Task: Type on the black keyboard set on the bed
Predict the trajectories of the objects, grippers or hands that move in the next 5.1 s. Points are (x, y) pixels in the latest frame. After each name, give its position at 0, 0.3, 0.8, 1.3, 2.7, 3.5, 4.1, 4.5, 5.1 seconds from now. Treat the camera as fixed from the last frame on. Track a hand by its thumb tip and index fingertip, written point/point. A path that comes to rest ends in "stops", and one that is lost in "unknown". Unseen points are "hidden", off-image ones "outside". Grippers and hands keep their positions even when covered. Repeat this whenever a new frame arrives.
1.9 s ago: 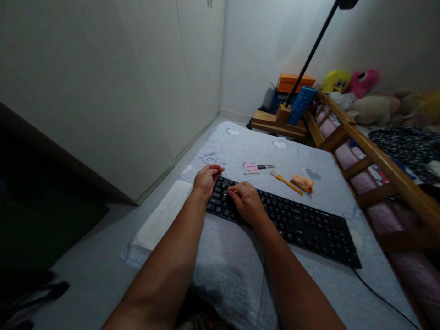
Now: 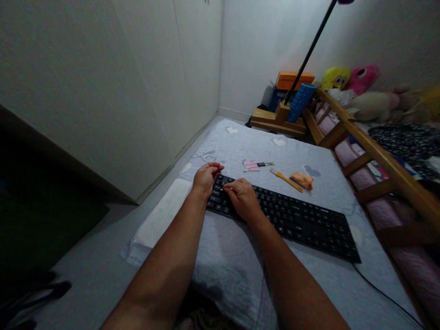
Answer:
small cotton swab: (227, 188) (226, 188) (228, 186) (232, 186) (227, 190) (232, 186) (231, 187) (233, 187) (239, 185)
right hand: (225, 188)/(221, 189) (225, 189)/(221, 190) (228, 187)/(224, 186) (232, 186)/(229, 187) (225, 191)/(221, 192) (232, 187)/(228, 188) (231, 189)/(227, 190) (233, 187)/(229, 187) (238, 186)/(234, 189)

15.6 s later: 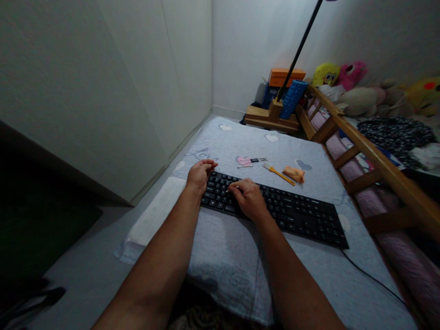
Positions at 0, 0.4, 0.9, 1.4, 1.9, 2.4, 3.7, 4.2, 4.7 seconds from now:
small cotton swab: (232, 188) (231, 187) (232, 186) (234, 184) (238, 184) (237, 185) (243, 184) stops
right hand: (231, 188)/(227, 190) (231, 187)/(227, 188) (232, 185)/(227, 186) (234, 184)/(229, 185) (238, 184)/(234, 186) (236, 186)/(232, 191) (243, 184)/(239, 186) (238, 184)/(234, 186) (242, 183)/(238, 185)

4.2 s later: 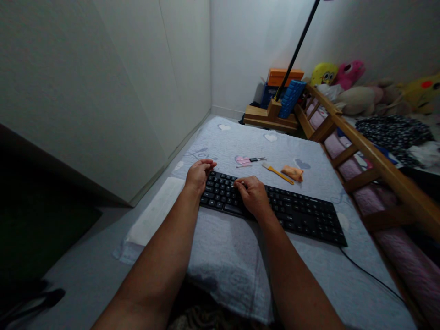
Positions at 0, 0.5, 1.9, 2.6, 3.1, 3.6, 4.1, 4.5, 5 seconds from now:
right hand: (237, 184)/(233, 185) (241, 183)/(237, 185) (242, 183)/(238, 186) (240, 186)/(238, 193) (239, 186)/(235, 191) (237, 186)/(234, 191) (240, 186)/(237, 192) (237, 186)/(233, 191) (237, 186)/(233, 188)

